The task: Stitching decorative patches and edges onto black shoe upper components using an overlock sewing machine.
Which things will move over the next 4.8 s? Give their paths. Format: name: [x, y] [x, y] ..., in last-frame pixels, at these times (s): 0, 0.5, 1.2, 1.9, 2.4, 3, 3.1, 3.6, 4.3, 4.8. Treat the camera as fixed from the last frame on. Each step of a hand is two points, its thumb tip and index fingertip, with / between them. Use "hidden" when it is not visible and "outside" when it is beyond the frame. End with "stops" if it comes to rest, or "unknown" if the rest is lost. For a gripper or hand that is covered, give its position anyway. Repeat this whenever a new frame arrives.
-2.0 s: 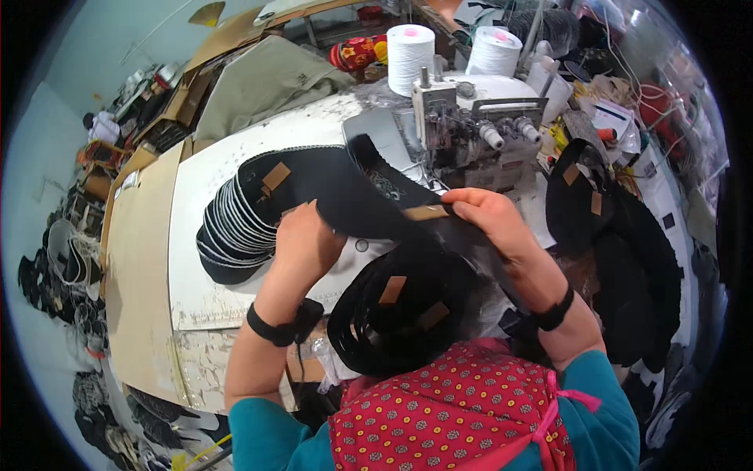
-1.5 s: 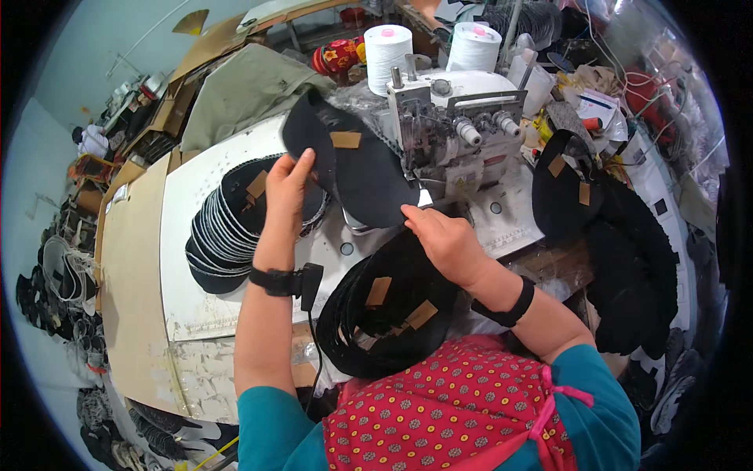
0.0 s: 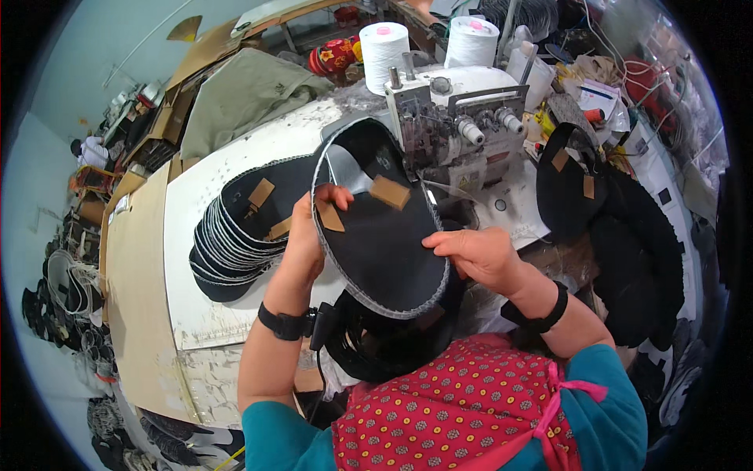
black shoe upper with tan patches: [379, 230] [355, 190] [317, 149] [277, 191] stops
black shoe upper with tan patches: [394, 333] [394, 333] [394, 333] [392, 224] [355, 193] [381, 174] [378, 161] [410, 216] [351, 195] [342, 151]
left hand: [324, 185]/[347, 201] [305, 180]/[308, 202] [363, 167]/[354, 114] [335, 197]/[341, 195] [315, 184]/[320, 198] [365, 237]/[384, 227] [353, 222]/[355, 207] [381, 215]/[380, 201] [312, 188]/[318, 199] [343, 181]/[327, 166]
right hand: [448, 259]/[442, 251] [426, 221]/[425, 206] [400, 279]/[387, 258] [434, 191]/[423, 189] [424, 224]/[422, 204] [436, 229]/[431, 216] [430, 229]/[427, 217] [441, 251]/[434, 230] [428, 218]/[423, 206] [424, 261]/[419, 242]

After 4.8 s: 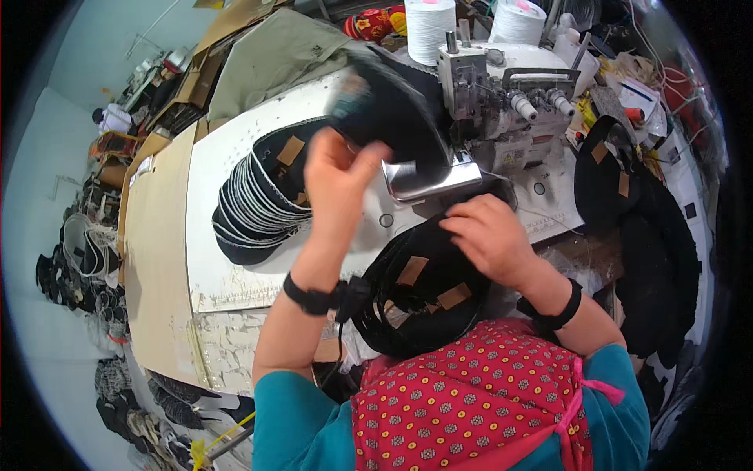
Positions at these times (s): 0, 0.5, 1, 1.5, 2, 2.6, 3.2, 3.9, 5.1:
black shoe upper with tan patches: [388, 115] [308, 153] [314, 158] [314, 158] [314, 158] [314, 158] [314, 158] [314, 158] hidden
black shoe upper with tan patches: [433, 277] [436, 290] [426, 167] [395, 175] [433, 138] [446, 207] [391, 152] [362, 105] [290, 175]
black shoe upper with tan patches: hidden hidden [434, 284] [434, 284] [434, 284] [434, 284] [434, 284] [434, 284] [428, 172]
left hand: [383, 149]/[365, 132] [315, 191]/[326, 170] [342, 130]/[373, 114] [368, 194]/[373, 206] [398, 211]/[413, 194] [403, 189]/[405, 183] [341, 132]/[350, 145] [380, 122]/[338, 80] [355, 128]/[382, 117]
right hand: [458, 239]/[456, 219] [499, 270]/[509, 261] [469, 169]/[464, 163] [469, 198]/[469, 173] [476, 210]/[474, 196] [486, 227]/[477, 213] [460, 200]/[459, 187] [435, 268]/[417, 227] [466, 169]/[463, 162]

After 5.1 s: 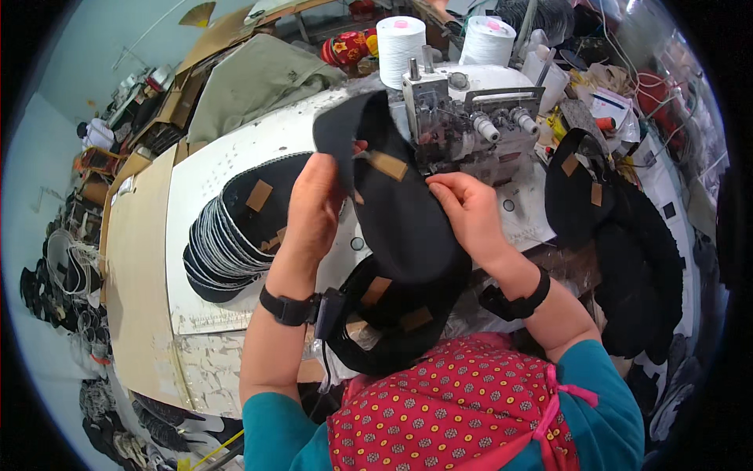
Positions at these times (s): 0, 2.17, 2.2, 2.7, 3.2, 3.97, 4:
black shoe upper with tan patches: [394, 194] [359, 166] [355, 166] [378, 196] [315, 147] [264, 194] [264, 194]
black shoe upper with tan patches: [398, 306] [398, 306] [398, 306] [398, 306] [389, 313] [373, 179] [368, 173]
left hand: [323, 153]/[350, 141] [307, 149]/[316, 157] [303, 151]/[311, 161] [397, 233]/[392, 236] [315, 174]/[325, 161] [321, 145]/[340, 145] [318, 142]/[336, 143]
right hand: [434, 189]/[431, 182] [431, 224]/[425, 213] [431, 222]/[425, 210] [446, 220]/[452, 212] [428, 293]/[422, 283] [422, 209]/[423, 198] [416, 219]/[418, 205]

